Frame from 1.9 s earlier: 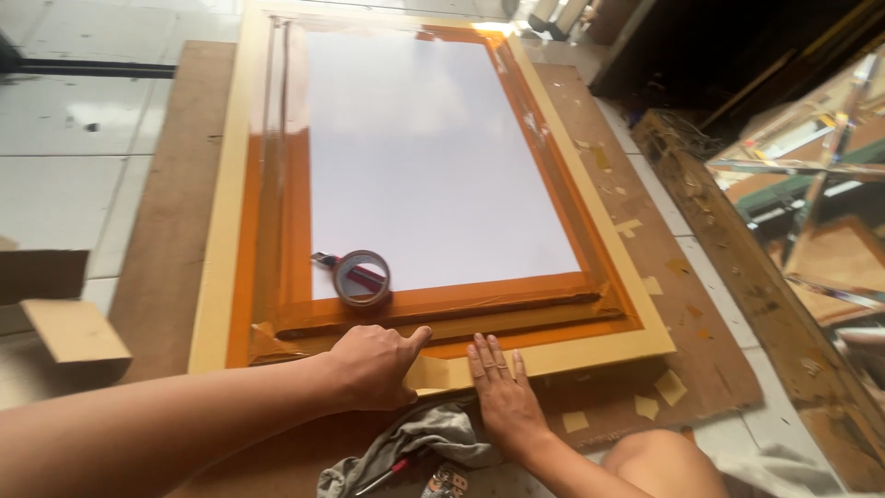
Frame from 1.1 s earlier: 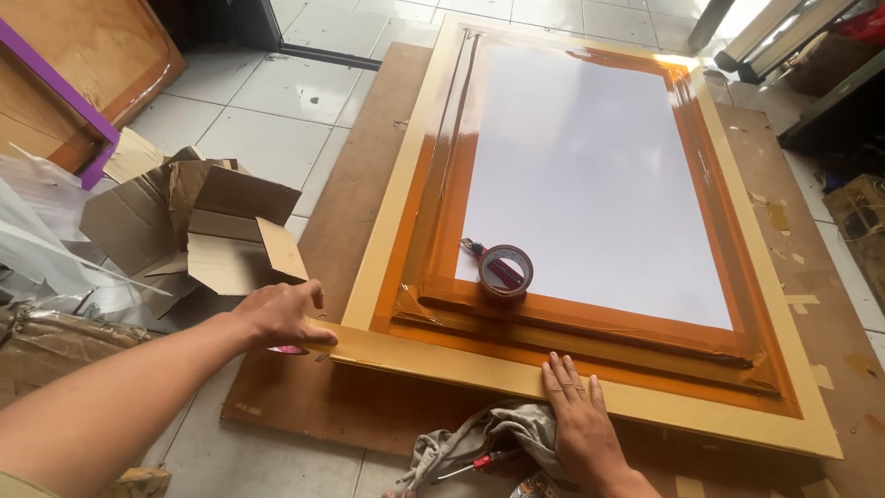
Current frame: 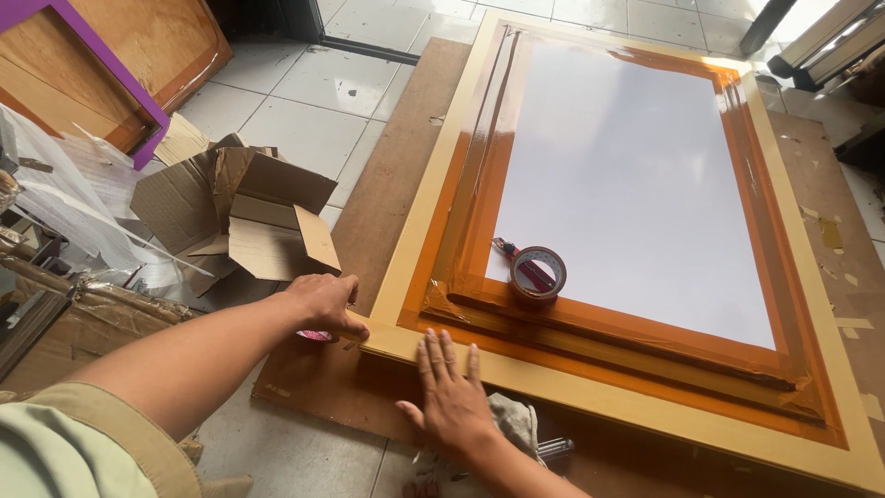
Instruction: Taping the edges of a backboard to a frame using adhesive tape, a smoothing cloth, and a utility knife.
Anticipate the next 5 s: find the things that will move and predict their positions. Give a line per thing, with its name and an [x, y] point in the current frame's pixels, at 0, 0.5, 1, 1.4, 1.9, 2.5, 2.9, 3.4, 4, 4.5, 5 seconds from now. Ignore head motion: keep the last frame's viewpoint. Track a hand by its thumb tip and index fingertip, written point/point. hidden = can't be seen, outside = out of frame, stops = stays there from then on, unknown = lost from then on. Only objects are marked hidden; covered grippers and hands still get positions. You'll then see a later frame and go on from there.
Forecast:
yellow masking tape roll: [318, 328] [339, 305] [339, 305] [339, 305] [339, 305] [309, 331] [320, 331] [318, 333] [319, 333] [361, 265] [368, 283]
brown packing tape roll: [536, 275] [536, 275] [536, 275] [536, 275] [615, 272] [635, 297] stops
red utility knife: [527, 267] [527, 267] [527, 267] [527, 267] [527, 267] [504, 268] [380, 375] [370, 379] [356, 444] [384, 451] [384, 451]
grey cloth: [509, 426] [509, 426] [509, 426] [509, 426] [509, 426] [509, 426] [509, 426] [509, 426] [509, 426] [462, 453] [557, 384]
left hand: [365, 337]/[348, 303] [387, 342]/[403, 307] [445, 412]/[505, 376] [483, 392]/[513, 381] [434, 279]/[421, 268] [353, 341]/[341, 310] [352, 335]/[374, 313] [356, 336]/[395, 309] [358, 337]/[394, 309] [406, 261]/[418, 242] [331, 294]/[356, 299]
right hand: [394, 401]/[418, 342] [446, 389]/[472, 339] [519, 399]/[569, 361] [610, 378]/[648, 375] [594, 291]/[596, 283] [497, 285]/[499, 277] [382, 345]/[370, 368] [369, 349]/[358, 374] [354, 413]/[346, 437] [450, 439]/[454, 415] [504, 403]/[524, 352]

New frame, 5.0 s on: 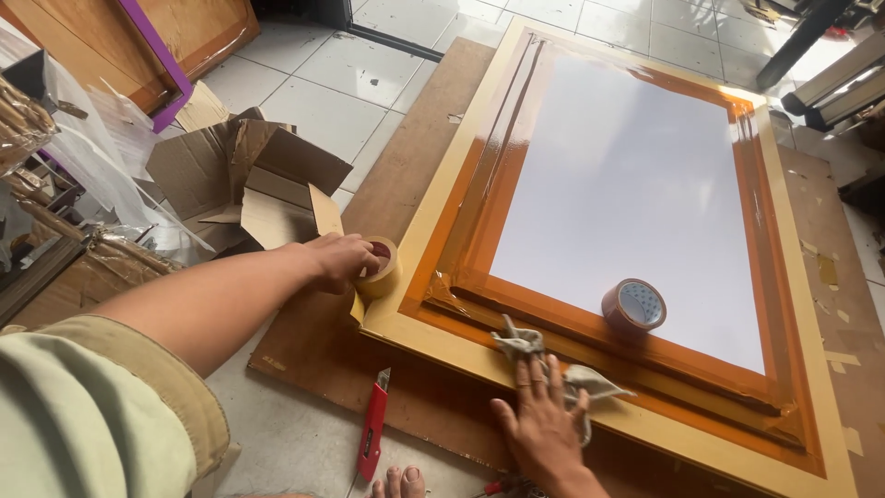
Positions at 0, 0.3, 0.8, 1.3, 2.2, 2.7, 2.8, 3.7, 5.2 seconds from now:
yellow masking tape roll: [376, 266] [379, 268] [454, 436] [419, 436] stops
brown packing tape roll: [633, 307] [633, 307] [633, 307] [633, 307] [633, 307] [633, 307] [633, 307] [462, 375] [316, 379]
grey cloth: [556, 373] [432, 327] [678, 421] [585, 378] [787, 453] [775, 454] [808, 474] [508, 313] [424, 310]
left hand: [338, 274]/[361, 282] [391, 282]/[368, 282] [428, 426]/[430, 437] [437, 369]/[470, 335] [492, 397]/[584, 388] [564, 426]/[622, 430] [601, 400]/[670, 402] [450, 402]/[448, 391] [382, 297]/[390, 268]
right hand: [496, 397]/[520, 351] [381, 370]/[395, 320] [612, 420]/[654, 398] [524, 389]/[554, 350] [751, 434]/[784, 419] [737, 436]/[783, 429] [773, 443]/[822, 455] [471, 347]/[479, 309] [398, 354]/[398, 308]

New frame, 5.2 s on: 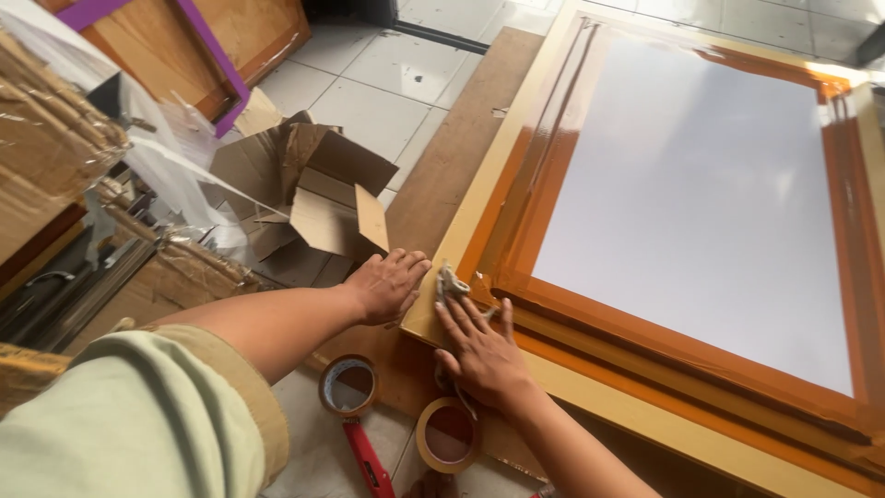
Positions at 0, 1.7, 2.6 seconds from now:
grey cloth: [460, 307] [755, 464] hidden
large frame with white backboard: [691, 208] [685, 202] [700, 178]
left hand: [420, 291]/[429, 263] [450, 215]/[418, 240] [482, 168]/[465, 196]
right hand: [435, 350]/[435, 303] [513, 337]/[537, 285] [526, 301]/[557, 249]

